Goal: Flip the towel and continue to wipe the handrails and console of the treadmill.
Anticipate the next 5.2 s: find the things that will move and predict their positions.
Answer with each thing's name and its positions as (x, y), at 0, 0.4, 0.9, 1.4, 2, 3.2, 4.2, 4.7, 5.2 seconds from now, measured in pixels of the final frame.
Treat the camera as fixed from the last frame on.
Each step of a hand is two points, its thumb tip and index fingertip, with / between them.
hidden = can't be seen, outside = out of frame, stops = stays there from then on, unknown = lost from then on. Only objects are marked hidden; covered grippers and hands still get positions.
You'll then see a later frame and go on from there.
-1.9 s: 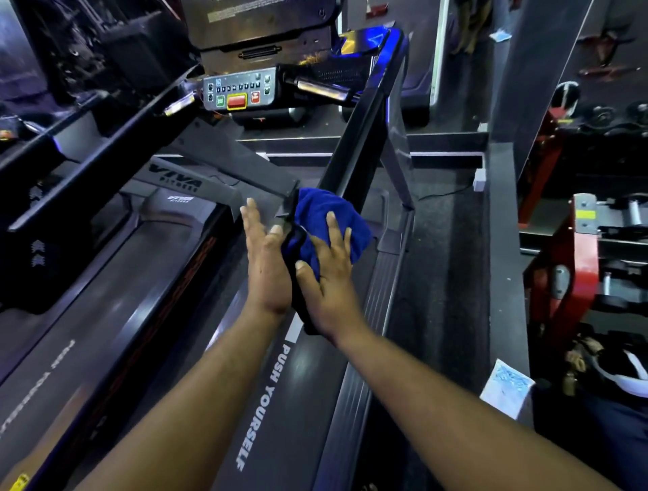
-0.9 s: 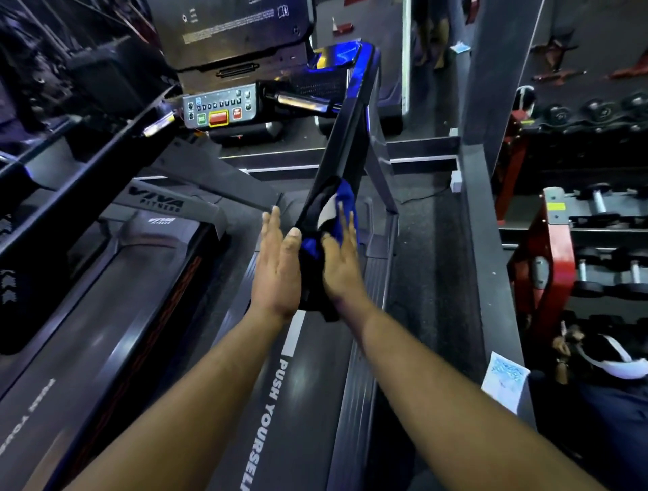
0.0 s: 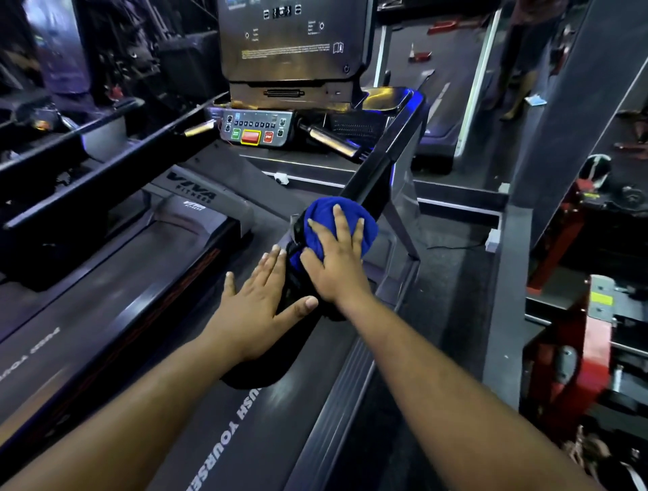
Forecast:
blue and black towel: (336, 229) (355, 208) (365, 207) (374, 183) (359, 195) (344, 262) (387, 159) (387, 151) (382, 155)
left hand: (312, 299)/(284, 249) (344, 263)/(313, 220) (345, 264)/(323, 221) (344, 262)/(317, 217) (308, 286)/(275, 237) (299, 315)/(277, 256) (383, 202)/(350, 173) (385, 201)/(351, 166) (380, 189)/(339, 159)
right hand: (306, 250)/(312, 219) (326, 227)/(333, 198) (344, 208)/(370, 187) (352, 186)/(368, 162) (331, 199)/(336, 185) (320, 269)/(339, 253) (358, 163)/(364, 149) (363, 164)/(363, 152) (359, 170)/(356, 159)

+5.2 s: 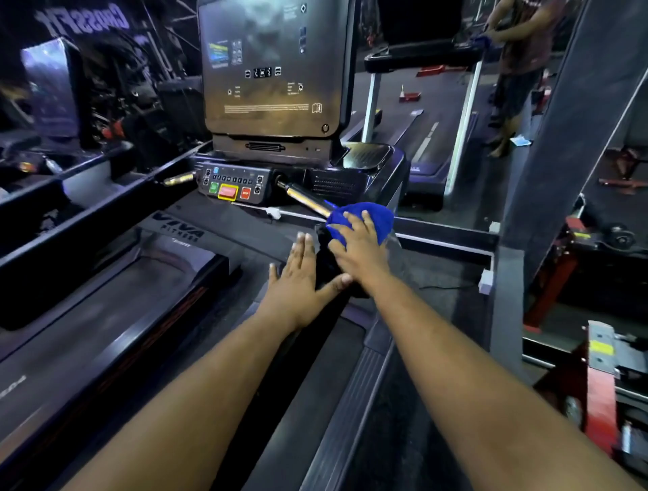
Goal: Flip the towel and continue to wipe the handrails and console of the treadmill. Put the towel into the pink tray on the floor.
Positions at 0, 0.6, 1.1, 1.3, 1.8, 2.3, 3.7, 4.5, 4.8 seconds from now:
blue and black towel: (356, 225) (253, 378) outside outside outside hidden hidden hidden hidden
left hand: (348, 275)/(308, 234) (203, 455)/(181, 389) outside outside outside unknown
right hand: (331, 241)/(330, 226) (217, 409)/(219, 371) outside outside outside unknown

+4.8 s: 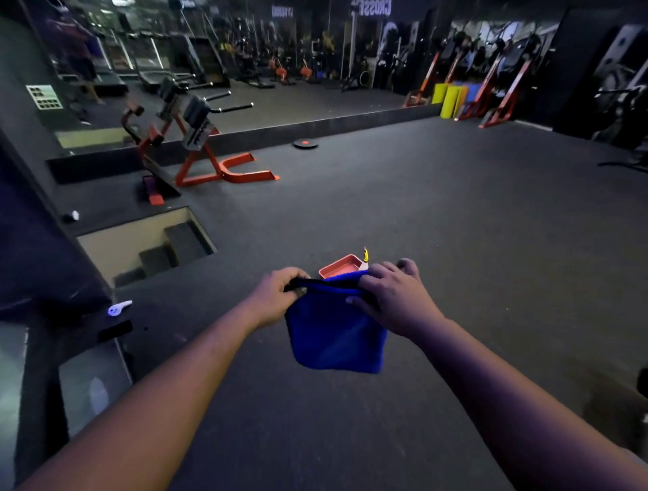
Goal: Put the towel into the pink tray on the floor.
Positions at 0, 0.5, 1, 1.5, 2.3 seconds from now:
blue and black towel: (334, 326) (339, 225) (354, 195) (346, 182) (353, 227)
left hand: (298, 292)/(308, 287) (318, 189)/(321, 191) (340, 182)/(315, 180) (334, 185)/(335, 171) (338, 225)/(342, 225)
right hand: (350, 299)/(369, 296) (368, 188)/(378, 184) (370, 178)/(377, 179) (360, 182)/(360, 172) (365, 224)/(363, 224)

